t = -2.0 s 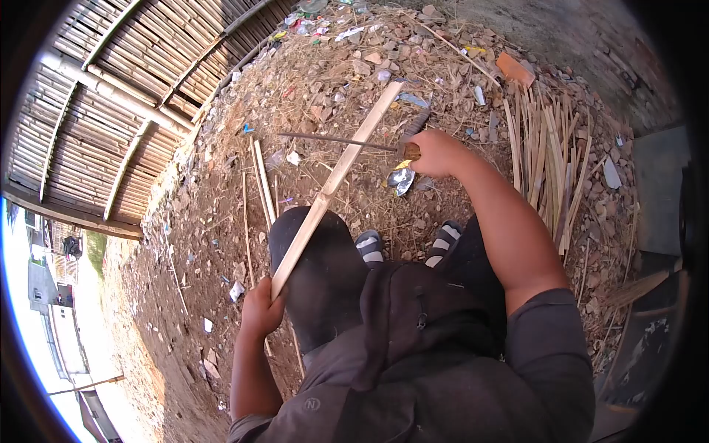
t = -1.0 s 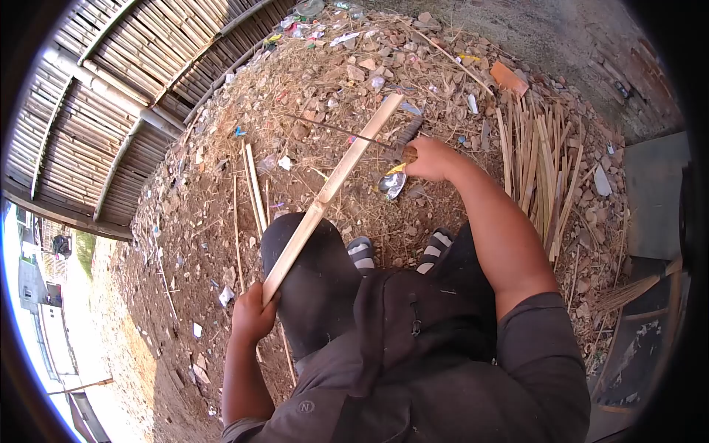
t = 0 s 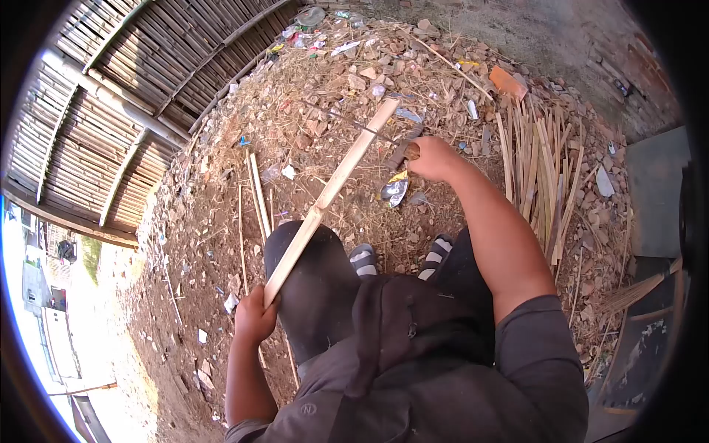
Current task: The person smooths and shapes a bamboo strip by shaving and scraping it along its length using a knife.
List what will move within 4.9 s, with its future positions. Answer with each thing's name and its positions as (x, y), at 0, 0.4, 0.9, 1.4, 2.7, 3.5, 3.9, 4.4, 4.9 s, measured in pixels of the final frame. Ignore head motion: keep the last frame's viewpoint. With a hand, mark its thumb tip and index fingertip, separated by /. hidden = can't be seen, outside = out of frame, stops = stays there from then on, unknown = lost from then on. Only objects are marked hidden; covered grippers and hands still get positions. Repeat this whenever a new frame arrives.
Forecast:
pale bamboo strip: (326, 200) (328, 198) (328, 197) (322, 186) (411, 136) stops
long knife with wooden handle: (366, 128) (336, 187) (340, 171) (340, 145) (427, 59) (429, 71) (435, 69) stops
left hand: (277, 296)/(264, 301) (280, 296)/(264, 300) (279, 296)/(264, 301) (281, 301)/(268, 306) (345, 298)/(343, 286) (400, 328)/(419, 311) (406, 324)/(427, 307) (398, 319)/(415, 309) (397, 329)/(419, 312)
right hand: (411, 168)/(414, 160) (402, 196)/(403, 183) (402, 191)/(404, 180) (396, 187)/(391, 170) (427, 136)/(428, 120) (420, 146)/(419, 132) stops

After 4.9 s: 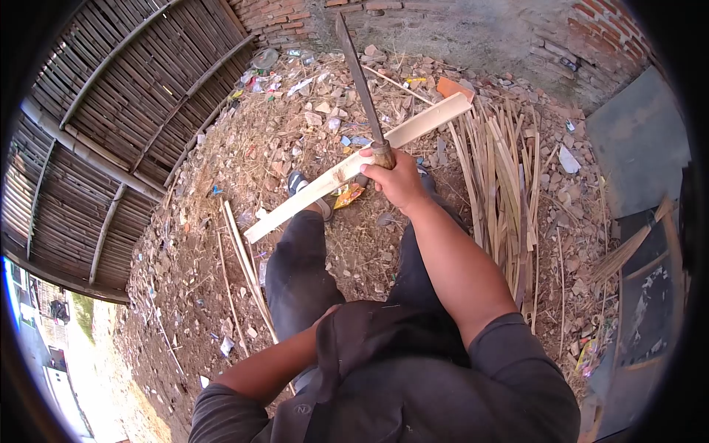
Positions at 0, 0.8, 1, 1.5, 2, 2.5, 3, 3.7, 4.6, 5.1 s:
pale bamboo strip: (352, 167) (355, 168) (358, 169) (344, 196) (329, 184) (317, 188) (295, 187) (293, 203) (278, 227) (286, 225)
long knife with wooden handle: (366, 97) (369, 96) (373, 95) (367, 102) (317, 180) (292, 219) (283, 198) (280, 224) (275, 243) (273, 239)
left hand: (375, 339)/(394, 320) (364, 338)/(373, 316) (344, 332)/(348, 312) (290, 268)/(268, 242) (289, 272)/(272, 273) (285, 274)/(264, 278) (280, 271)/(264, 272) (278, 284)/(262, 288) (269, 302)/(254, 314) (274, 300)/(257, 311)
right hand: (363, 168)/(361, 156) (366, 169)/(364, 157) (371, 168)/(370, 157) (368, 184)/(361, 173) (376, 209)/(380, 191) (359, 221)/(358, 203) (353, 208)/(349, 193) (333, 216)/(336, 201) (328, 238)/(325, 223) (333, 232)/(328, 219)

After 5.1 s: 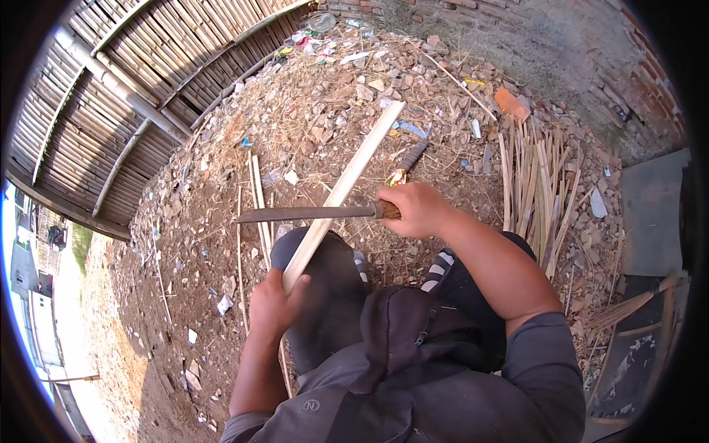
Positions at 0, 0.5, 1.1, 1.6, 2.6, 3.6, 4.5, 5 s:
pale bamboo strip: (336, 200) (345, 208) (341, 200) (345, 206) (352, 209) (346, 205) (343, 199) (348, 204)
long knife with wooden handle: (321, 213) (334, 213) (367, 143) (356, 177) (348, 213) (356, 184) (341, 198) (351, 191)
right hand: (388, 220)/(387, 205) (395, 219)/(389, 201) (415, 187)/(416, 176) (414, 202)/(408, 187) (411, 214)/(409, 198) (409, 210)/(408, 200) (407, 208)/(406, 197) (412, 198)/(411, 189)

